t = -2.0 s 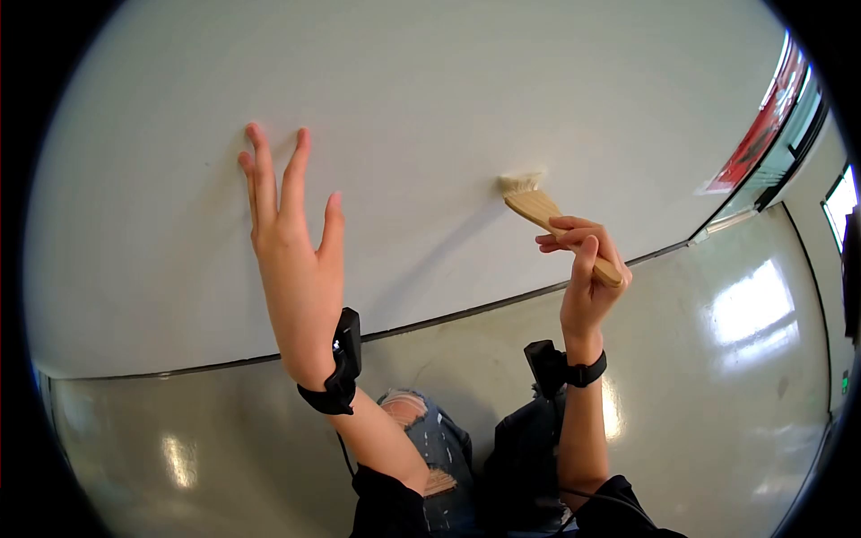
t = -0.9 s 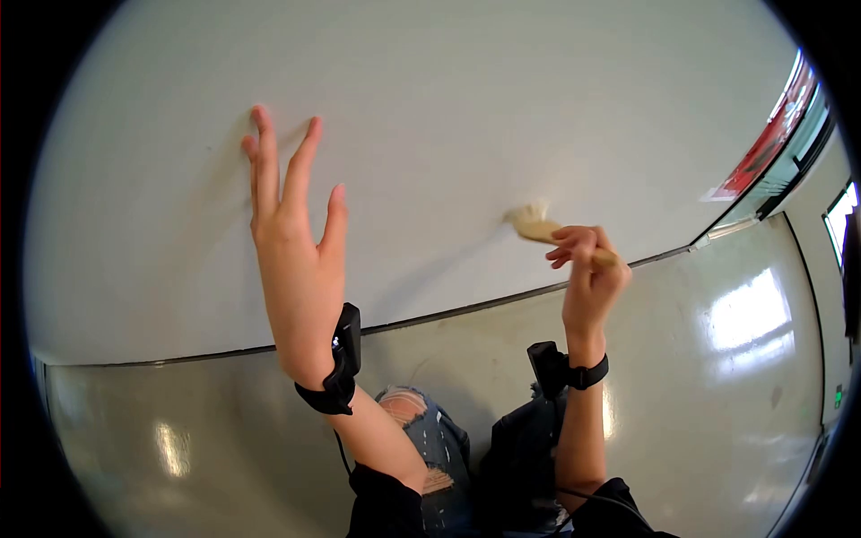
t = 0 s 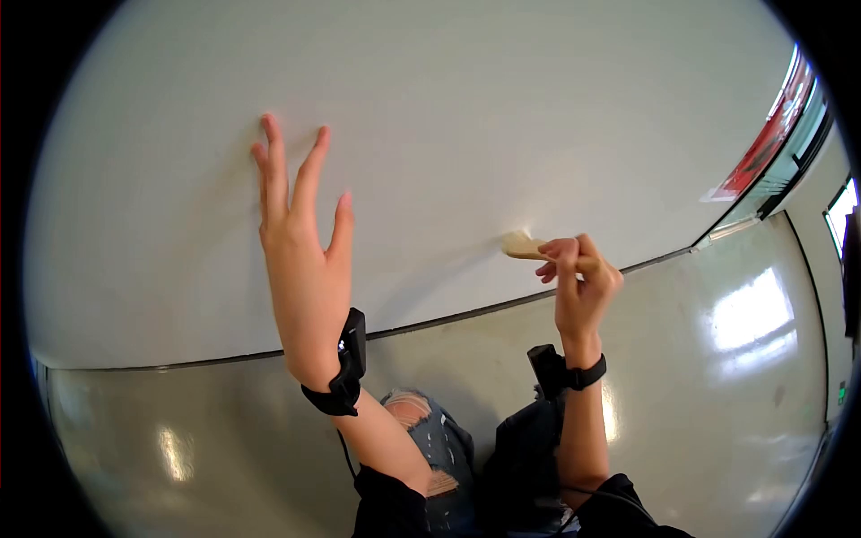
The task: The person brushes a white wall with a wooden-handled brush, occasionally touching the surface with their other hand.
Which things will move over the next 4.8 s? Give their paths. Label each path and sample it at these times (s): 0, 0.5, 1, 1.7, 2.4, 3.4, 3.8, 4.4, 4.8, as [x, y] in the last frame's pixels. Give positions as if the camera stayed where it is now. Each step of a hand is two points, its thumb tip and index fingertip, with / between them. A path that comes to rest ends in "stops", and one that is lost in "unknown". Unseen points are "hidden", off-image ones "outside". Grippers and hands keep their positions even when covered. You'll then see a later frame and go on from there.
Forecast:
wooden-handled flat brush: [542, 253] [556, 216] [587, 204] [594, 217] [609, 207] [593, 233] [630, 231] [586, 263] [626, 217]
right hand: [566, 238]/[558, 268] [570, 257]/[553, 253] [598, 262]/[582, 250] [619, 270]/[593, 261] [621, 253]/[606, 246] [616, 259]/[598, 262] [640, 279]/[632, 274] [611, 259]/[595, 267] [642, 255]/[628, 257]

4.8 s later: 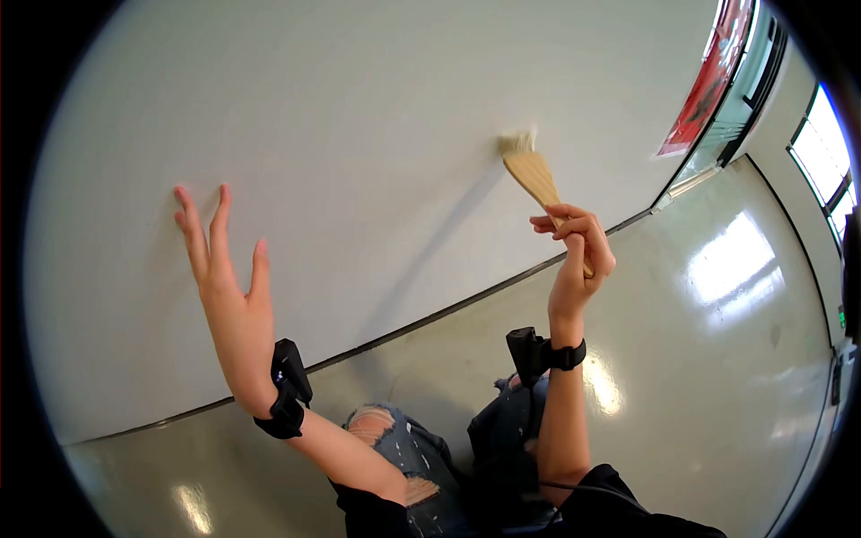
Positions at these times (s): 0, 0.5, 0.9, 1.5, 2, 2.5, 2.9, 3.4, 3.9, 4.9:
wooden-handled flat brush: [545, 194] [537, 232] [483, 235] [468, 173] [437, 263] [360, 222] [370, 290] [490, 208] [511, 256] [515, 237]
left hand: [250, 242]/[228, 180] [251, 244]/[233, 183] [252, 245]/[239, 188] [249, 244]/[218, 186] [249, 248]/[223, 191] [223, 257]/[175, 209] [222, 261]/[179, 214] [206, 266]/[180, 222] [206, 257]/[204, 219] [302, 146]/[308, 82]
right hand: [572, 230]/[555, 235] [573, 236]/[556, 245] [514, 245]/[495, 254] [526, 242]/[494, 235] [478, 248]/[459, 267] [425, 274]/[397, 284] [396, 298]/[394, 302] [522, 251]/[534, 213] [521, 270]/[527, 258] [553, 288]/[534, 238]

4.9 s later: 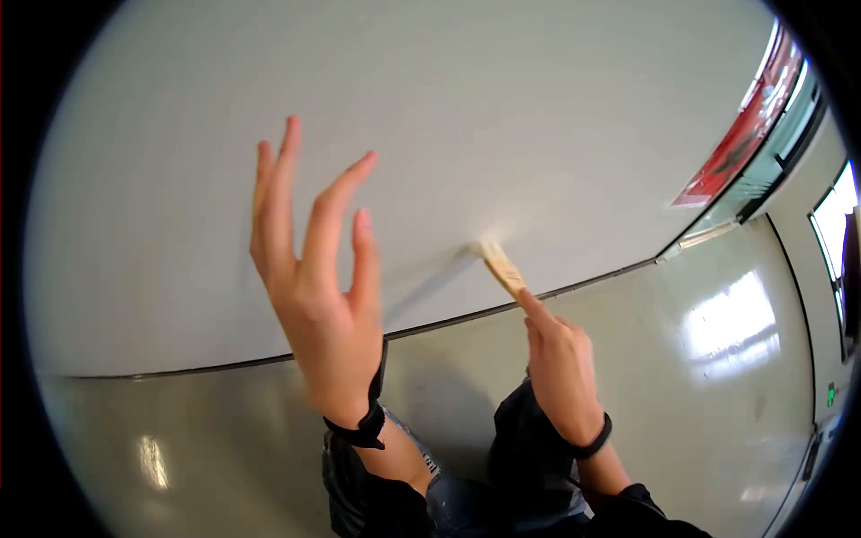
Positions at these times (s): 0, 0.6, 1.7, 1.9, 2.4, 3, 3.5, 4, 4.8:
wooden-handled flat brush: [511, 280] [578, 255] [678, 208] [628, 251] [606, 240] [558, 246] [542, 266] hidden hidden
left hand: [349, 211]/[358, 159] [478, 238]/[480, 182] [488, 258]/[499, 205] [484, 259]/[494, 204] [432, 284]/[430, 222] [424, 327]/[418, 283] [422, 336]/[420, 302] [284, 455]/[287, 353] unknown
right hand: [534, 328]/[527, 284] [589, 291]/[585, 262] [681, 244]/[688, 222] [637, 278]/[637, 260] [614, 272]/[616, 248] [574, 278]/[574, 251] [567, 283]/[555, 265] unknown

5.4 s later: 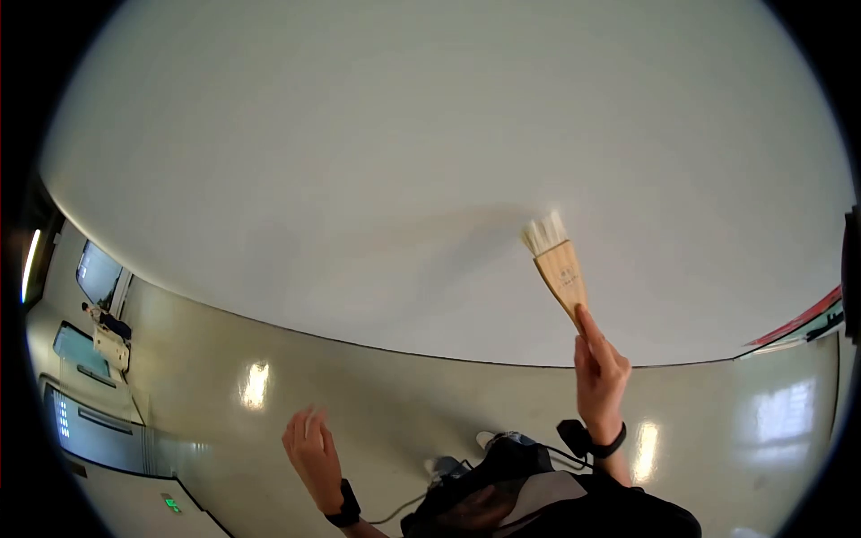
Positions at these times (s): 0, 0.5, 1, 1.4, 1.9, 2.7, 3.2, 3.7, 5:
wooden-handled flat brush: [568, 288] [495, 330] [476, 305] [347, 226] [373, 298] [340, 303] [331, 284] [269, 276] [309, 293]
left hand: [320, 426]/[321, 413] [304, 337]/[288, 304] [338, 271]/[288, 242] [317, 267]/[268, 241] [310, 272]/[272, 240] [308, 275]/[283, 242] [302, 274]/[283, 241] [291, 278]/[278, 243] [247, 261]/[221, 243]
right hand: [576, 339]/[581, 304] [507, 360]/[507, 335] [476, 341]/[484, 319] [347, 281]/[346, 246] [373, 337]/[379, 313] [339, 337]/[347, 318] [336, 319]/[332, 292] [276, 314]/[264, 289] [313, 326]/[312, 303]

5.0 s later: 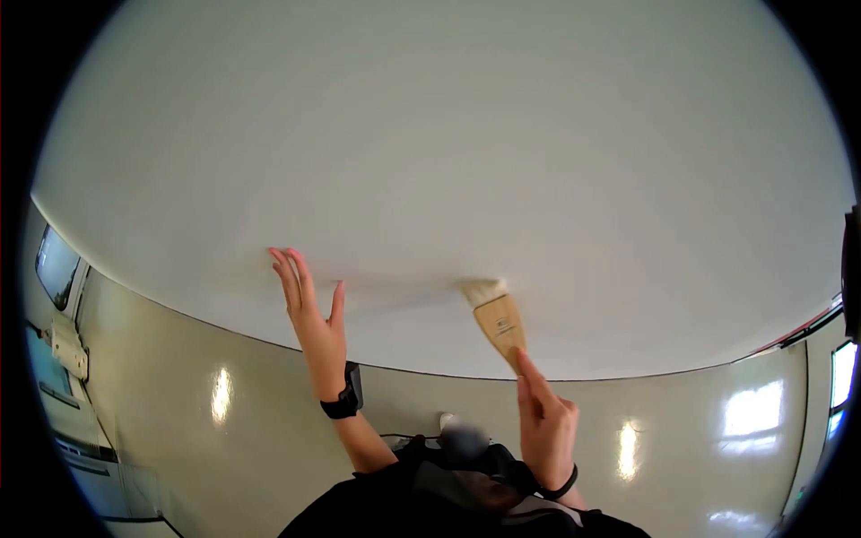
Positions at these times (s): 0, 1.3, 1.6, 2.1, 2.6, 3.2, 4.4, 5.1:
wooden-handled flat brush: [509, 338] [505, 370] [508, 316] [471, 362] [521, 335] [479, 346] [511, 251] [497, 274]
left hand: [340, 280]/[293, 243] [354, 295]/[339, 251] [355, 294]/[341, 249] [357, 293]/[331, 252] [357, 295]/[331, 256] [360, 298]/[339, 257] unknown
right hand: [522, 384]/[525, 352] [510, 405]/[520, 383] [506, 371]/[522, 337] [476, 389]/[481, 369] [514, 376]/[527, 353] [483, 393]/[493, 366] [516, 303]/[523, 267] [507, 329]/[509, 297]

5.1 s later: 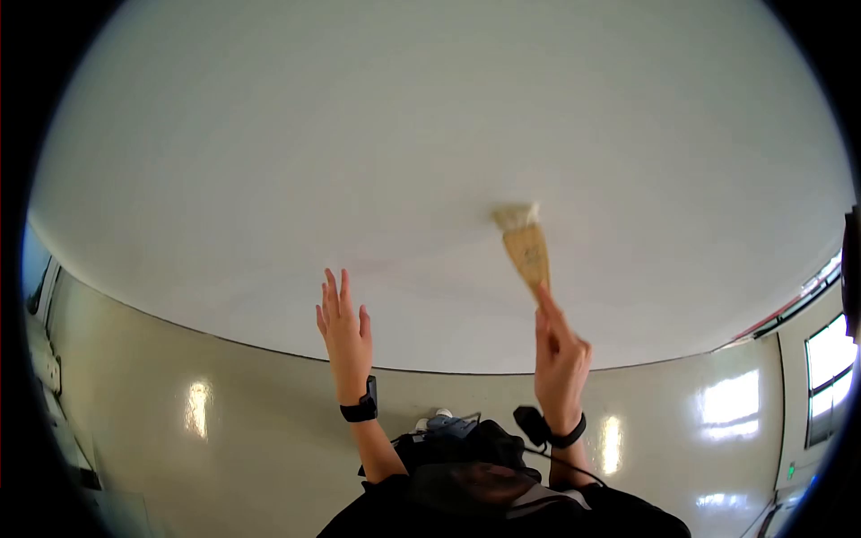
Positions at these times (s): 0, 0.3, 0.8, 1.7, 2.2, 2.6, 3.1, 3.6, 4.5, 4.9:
wooden-handled flat brush: [531, 264] [500, 322] [493, 294] [518, 326] [596, 294] [555, 307] [611, 227] [522, 331] [514, 282] [499, 291]
left hand: [360, 306]/[343, 270] [341, 298]/[330, 260] [335, 295]/[326, 256] [342, 317]/[341, 289] [345, 320]/[343, 293] [348, 321]/[347, 293] [362, 323]/[360, 294] [362, 326]/[360, 296] [347, 327]/[335, 301] [347, 327]/[337, 302]
right hand: [542, 316]/[544, 285] [517, 346]/[514, 331] [508, 345]/[507, 315] [522, 357]/[529, 339] [588, 341]/[602, 320] [551, 344]/[560, 322] [598, 278]/[613, 246] [532, 365]/[544, 341] [533, 326]/[533, 294] [501, 320]/[504, 297]

